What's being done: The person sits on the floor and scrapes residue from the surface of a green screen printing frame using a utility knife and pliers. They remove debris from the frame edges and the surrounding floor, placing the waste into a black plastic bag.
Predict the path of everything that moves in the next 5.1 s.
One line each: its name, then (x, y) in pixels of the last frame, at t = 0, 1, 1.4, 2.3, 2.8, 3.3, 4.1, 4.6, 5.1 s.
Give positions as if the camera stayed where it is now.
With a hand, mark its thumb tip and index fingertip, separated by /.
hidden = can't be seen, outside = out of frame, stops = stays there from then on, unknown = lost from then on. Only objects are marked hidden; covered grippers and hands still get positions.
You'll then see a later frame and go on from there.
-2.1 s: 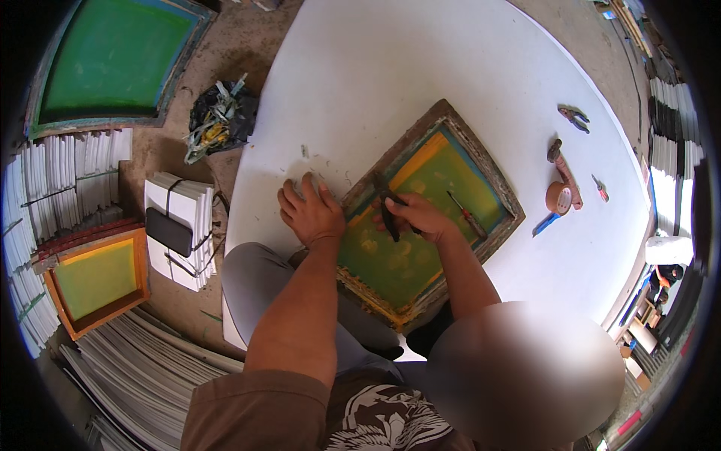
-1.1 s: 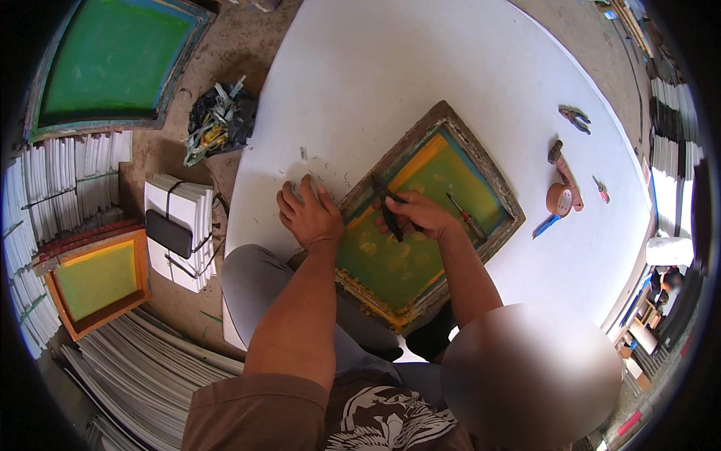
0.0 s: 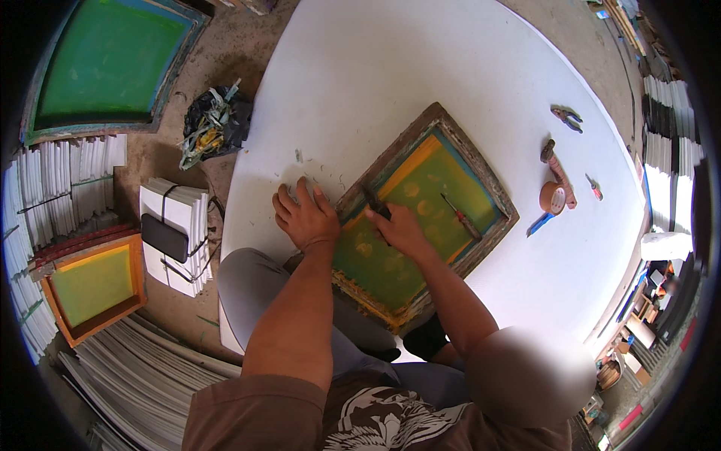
black-handled pliers: (379, 210) (383, 207) (382, 208) (381, 210) (382, 208) (382, 208) (363, 218) (380, 219) (379, 210)
right hand: (367, 212)/(375, 221) (372, 204)/(380, 218) (370, 205)/(381, 221) (378, 202)/(369, 213) (378, 197)/(369, 212) (369, 208)/(374, 217) (355, 224)/(365, 227) (377, 211)/(367, 222) (379, 201)/(364, 213)

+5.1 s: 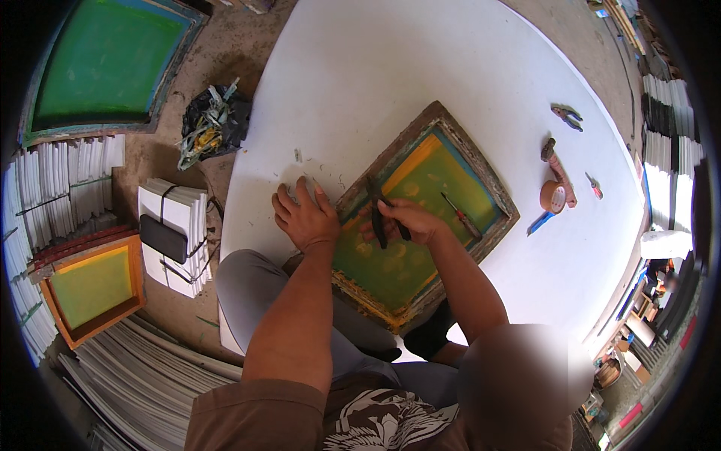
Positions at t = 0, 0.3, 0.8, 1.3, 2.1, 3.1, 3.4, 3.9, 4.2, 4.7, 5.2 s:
black-handled pliers: (380, 210) (380, 209) (381, 206) (376, 196) (389, 213) (396, 192) (397, 191) (394, 191) (387, 189) (382, 212) (376, 213)
right hand: (379, 200)/(364, 213) (379, 197)/(362, 210) (369, 206)/(372, 213) (369, 206)/(380, 212) (380, 212)/(379, 214) (390, 195)/(395, 202) (391, 199)/(399, 205) (393, 202)/(401, 203) (388, 204)/(397, 203) (371, 215)/(380, 217) (376, 194)/(355, 212)

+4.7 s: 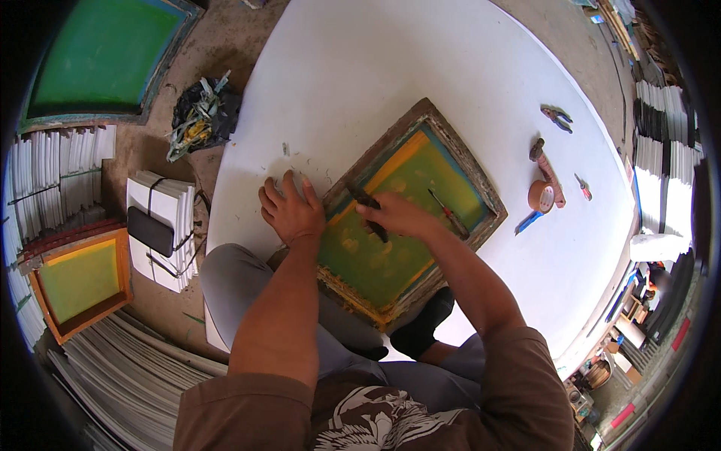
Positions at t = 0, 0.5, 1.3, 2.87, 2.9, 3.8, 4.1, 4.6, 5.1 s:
black-handled pliers: (368, 209) (362, 209) (360, 210) (364, 213) (366, 213) (378, 229) stops
red-handled screwdriver: (448, 213) (448, 213) (448, 213) (448, 213) (448, 213) (445, 208) (444, 203) (416, 178) (412, 166)
left hand: (306, 182)/(287, 173) (305, 183)/(286, 174) (305, 183)/(285, 174) (300, 179)/(284, 171) (300, 179)/(284, 171) (294, 169)/(275, 164) (310, 144)/(285, 135) (339, 137)/(316, 127) (342, 154)/(320, 137)
right hand: (358, 211)/(367, 213) (363, 190)/(341, 208) (342, 211)/(345, 212) (351, 217)/(367, 220) (352, 220)/(369, 221) (418, 209)/(440, 199) (430, 197)/(437, 188) (398, 185)/(405, 170) (401, 194)/(406, 173)

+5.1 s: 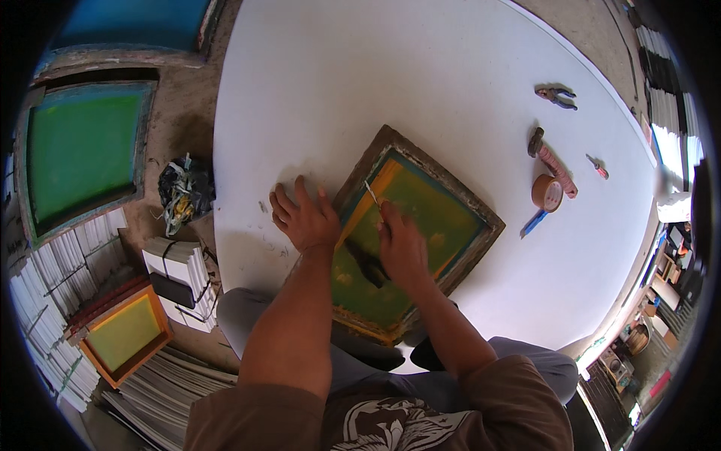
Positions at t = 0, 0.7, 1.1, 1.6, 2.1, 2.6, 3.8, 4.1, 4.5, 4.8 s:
red-handled screwdriver: (381, 209) (376, 205) (372, 203) (373, 199) (389, 209) (378, 209) (374, 209) (375, 210) (365, 201) (379, 207)
right hand: (384, 225)/(387, 202) (381, 226)/(380, 198) (378, 231)/(378, 195) (379, 222)/(376, 190) (384, 216)/(385, 204) (382, 215)/(382, 199) (376, 217)/(376, 194) (375, 216)/(377, 195) (364, 232)/(372, 199) (377, 210)/(377, 188)

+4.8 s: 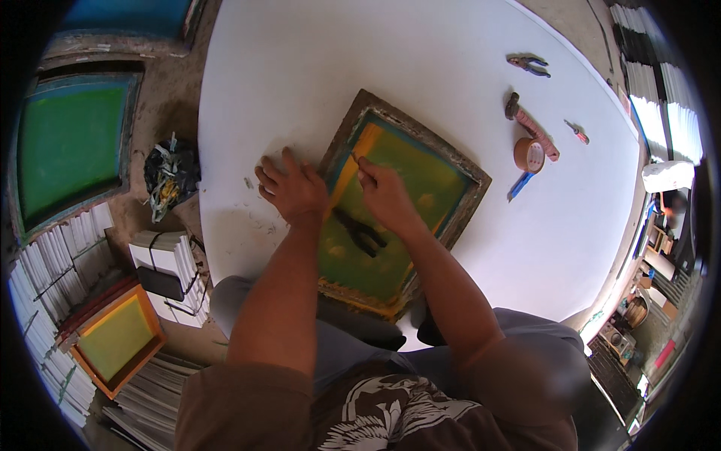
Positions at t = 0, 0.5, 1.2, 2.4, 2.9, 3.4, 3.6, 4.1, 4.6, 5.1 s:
right hand: (361, 178)/(360, 158) (357, 180)/(357, 162) (363, 174)/(364, 157) (367, 172)/(360, 153) (369, 169)/(363, 161) (371, 169)/(366, 154) (371, 168)/(365, 161) (378, 176)/(374, 153) stops

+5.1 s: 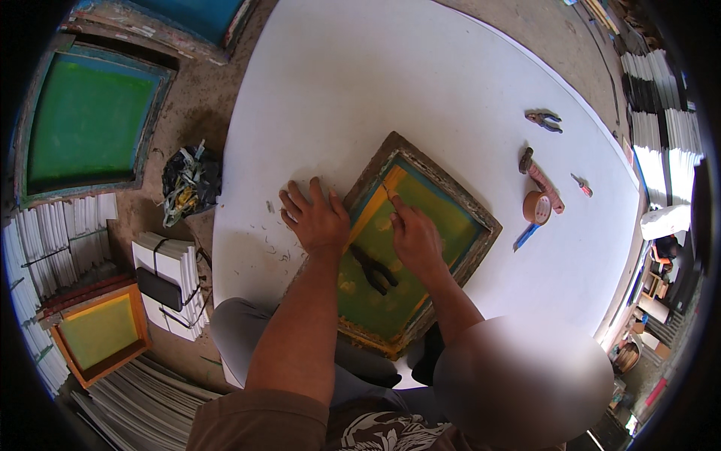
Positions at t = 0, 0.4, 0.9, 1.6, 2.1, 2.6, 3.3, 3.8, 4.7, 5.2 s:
red-handled screwdriver: (392, 201) (390, 199) (382, 200) (390, 203) (388, 202) (376, 190) (387, 199) (382, 199) (378, 200) (394, 195)
right hand: (395, 217)/(393, 197) (394, 220)/(392, 196) (381, 223)/(384, 197) (393, 218)/(393, 196) (391, 217)/(390, 196) (374, 217)/(381, 198) (386, 209)/(385, 190) (384, 214)/(383, 191) (375, 212)/(382, 196) (395, 197)/(387, 185)

